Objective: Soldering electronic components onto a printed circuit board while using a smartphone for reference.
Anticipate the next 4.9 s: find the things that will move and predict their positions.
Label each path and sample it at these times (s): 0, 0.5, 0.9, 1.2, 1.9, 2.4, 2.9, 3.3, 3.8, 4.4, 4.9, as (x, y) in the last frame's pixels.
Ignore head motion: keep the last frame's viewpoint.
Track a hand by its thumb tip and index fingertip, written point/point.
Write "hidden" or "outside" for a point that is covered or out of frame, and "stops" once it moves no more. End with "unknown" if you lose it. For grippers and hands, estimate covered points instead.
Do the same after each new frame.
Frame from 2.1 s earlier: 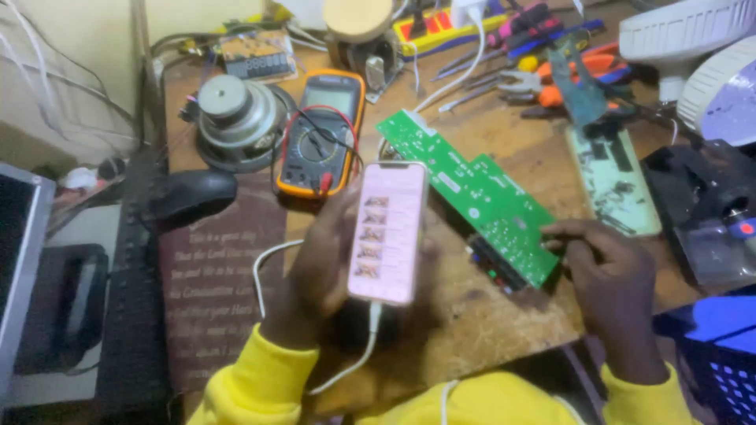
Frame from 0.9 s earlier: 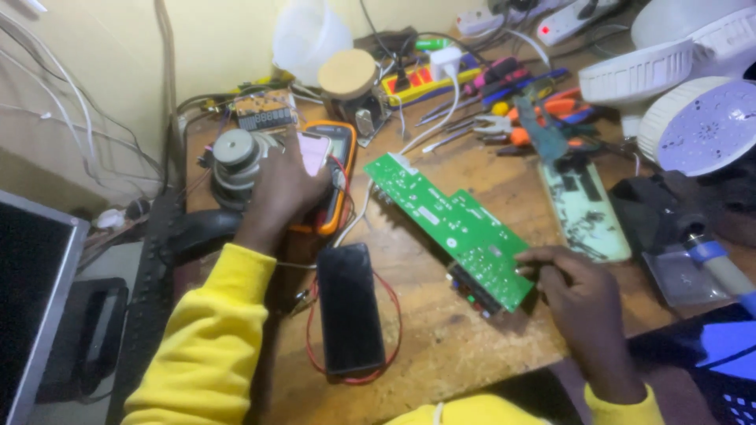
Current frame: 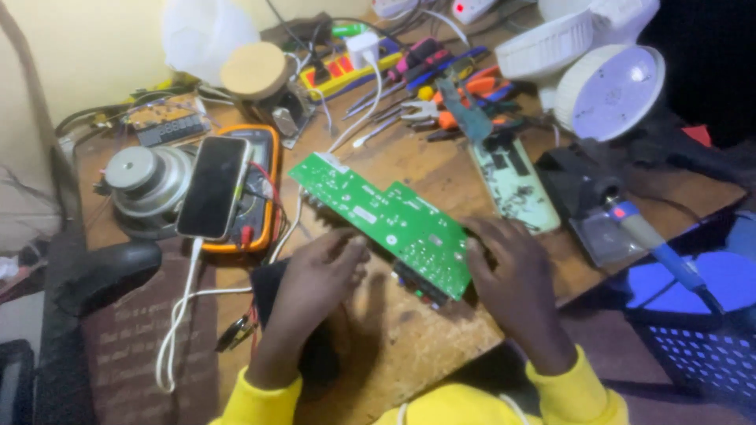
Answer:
green printed circuit board: (387, 227) (410, 250) stops
blue and grey soldering iron: (644, 234) (644, 234) (661, 227) (693, 251) (499, 244) (480, 234) (480, 237) (482, 239) (480, 238) (477, 228) (478, 228)
left hand: (359, 238)/(364, 234) (398, 273)/(393, 247) (409, 273)/(408, 242) (403, 272)/(405, 239) (400, 261)/(406, 236) (400, 263)/(408, 243) stops
right hand: (472, 239)/(460, 222) (594, 269)/(598, 259) (676, 246)/(658, 235) (739, 264)/(728, 252) (545, 242)/(534, 238) (532, 245)/(519, 244) (533, 249)/(518, 244) (535, 249)/(521, 245) (533, 249)/(518, 245) (529, 235)/(514, 235) (527, 232)/(513, 233)

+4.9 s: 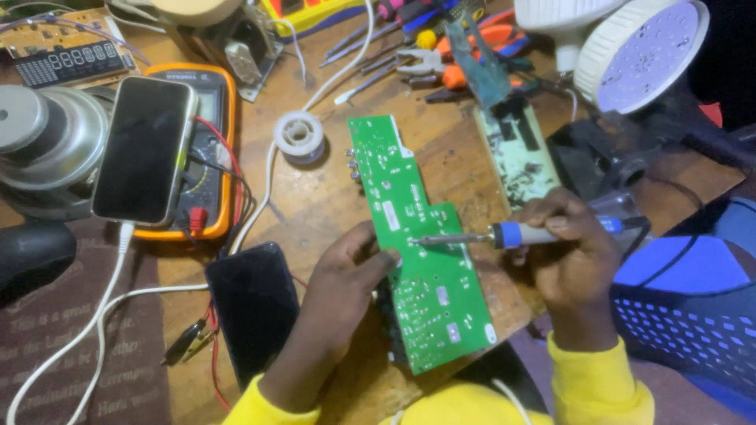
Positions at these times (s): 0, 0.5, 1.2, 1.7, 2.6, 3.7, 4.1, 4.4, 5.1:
green printed circuit board: (418, 242) (420, 244) (417, 242) (418, 241) (418, 239) (416, 242) (417, 242) (396, 250) (395, 249)
blue and grey soldering iron: (530, 234) (532, 238) (556, 254) (545, 283) (544, 306) (561, 296) (558, 244) (550, 230) (552, 238)
left hand: (397, 254)/(408, 229) (398, 256)/(406, 241) (397, 253)/(404, 234) (401, 252)/(407, 231) (398, 253)/(404, 232) (397, 252)/(401, 234) (397, 252)/(403, 230) (374, 235)/(387, 222) (377, 234)/(385, 226)
right hand: (558, 226)/(539, 225) (562, 233)/(543, 230) (589, 254)/(569, 248) (573, 284)/(544, 269) (570, 309)/(547, 294) (586, 301)/(565, 285) (581, 245)/(563, 232) (571, 213)/(564, 219) (576, 212)/(555, 224)

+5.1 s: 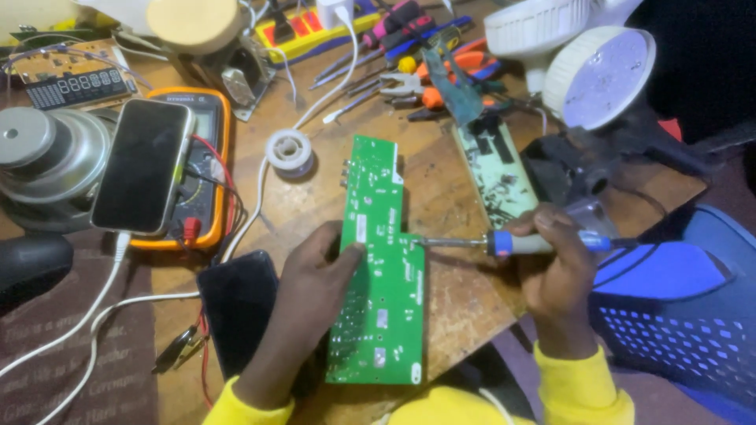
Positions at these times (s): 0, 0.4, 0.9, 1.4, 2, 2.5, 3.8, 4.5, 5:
left hand: (360, 243)/(369, 236) (360, 245)/(369, 238) (360, 244)/(368, 239) (361, 247)/(368, 235) (360, 244)/(368, 237) (359, 245)/(365, 243) (360, 244)/(366, 241) (346, 266)/(356, 227) (348, 265)/(360, 237)
right hand: (543, 219)/(526, 231) (542, 218)/(524, 231) (536, 215)/(515, 228) (538, 220)/(519, 237) (536, 217)/(520, 232) (534, 216)/(513, 230) (532, 231)/(512, 243) (545, 221)/(532, 229) (542, 214)/(518, 231)

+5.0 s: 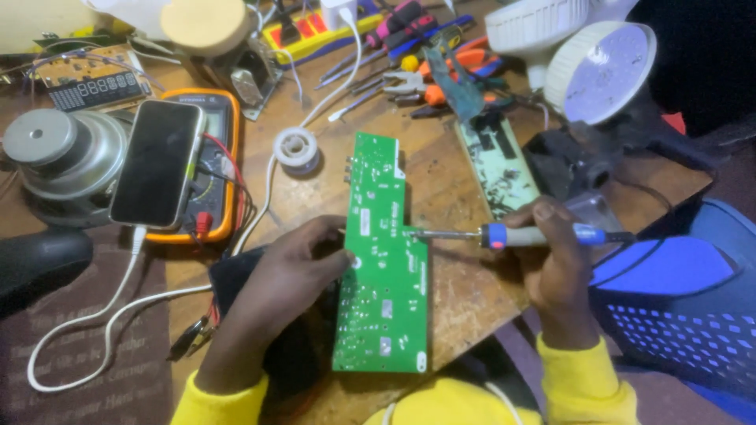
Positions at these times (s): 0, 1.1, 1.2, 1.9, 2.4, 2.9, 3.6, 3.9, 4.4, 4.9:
green printed circuit board: (383, 250) (387, 252) (388, 252) (385, 240) (398, 215) (385, 210) stops
blue and grey soldering iron: (517, 236) (515, 227) (506, 224) (536, 206) (565, 226) (529, 237) stops
left hand: (352, 258)/(363, 231) (377, 243)/(361, 205) (383, 244)/(361, 202) (442, 301)/(398, 229) (373, 294)/(417, 225) (391, 289)/(412, 221) (393, 304)/(409, 222) stops
right hand: (542, 206)/(518, 224) (538, 203)/(515, 213) (530, 206)/(503, 211) (564, 198)/(537, 192) (555, 214)/(560, 215) (517, 227)/(508, 214) stops

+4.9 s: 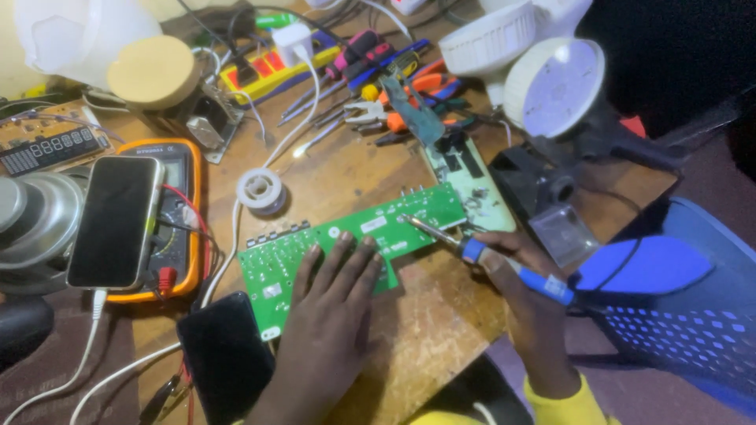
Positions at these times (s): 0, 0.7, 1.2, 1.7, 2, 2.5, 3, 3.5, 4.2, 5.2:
left hand: (377, 339)/(381, 256) (376, 338)/(381, 256) (378, 334)/(382, 258) (377, 333)/(381, 257) (372, 316)/(381, 256) (376, 335)/(381, 257) stops

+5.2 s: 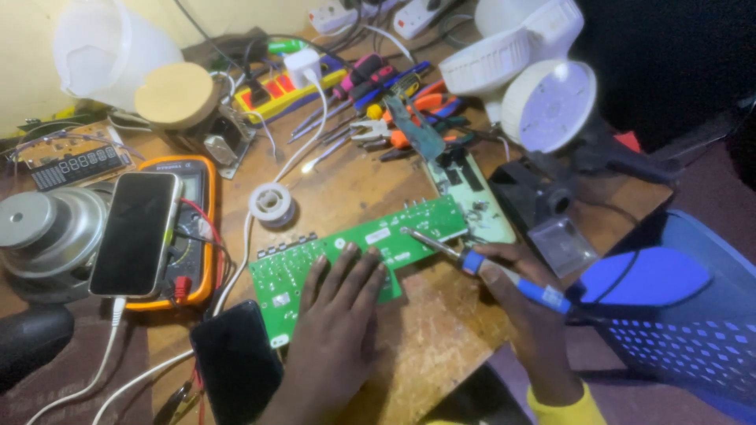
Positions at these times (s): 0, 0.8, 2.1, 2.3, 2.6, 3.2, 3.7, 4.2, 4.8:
left hand: (381, 342)/(385, 267) (376, 328)/(385, 269) (382, 347)/(385, 268) (380, 338)/(385, 268) (383, 348)/(386, 267) (381, 336)/(385, 268) (375, 323)/(385, 268) (383, 347)/(385, 267) (378, 334)/(386, 268)

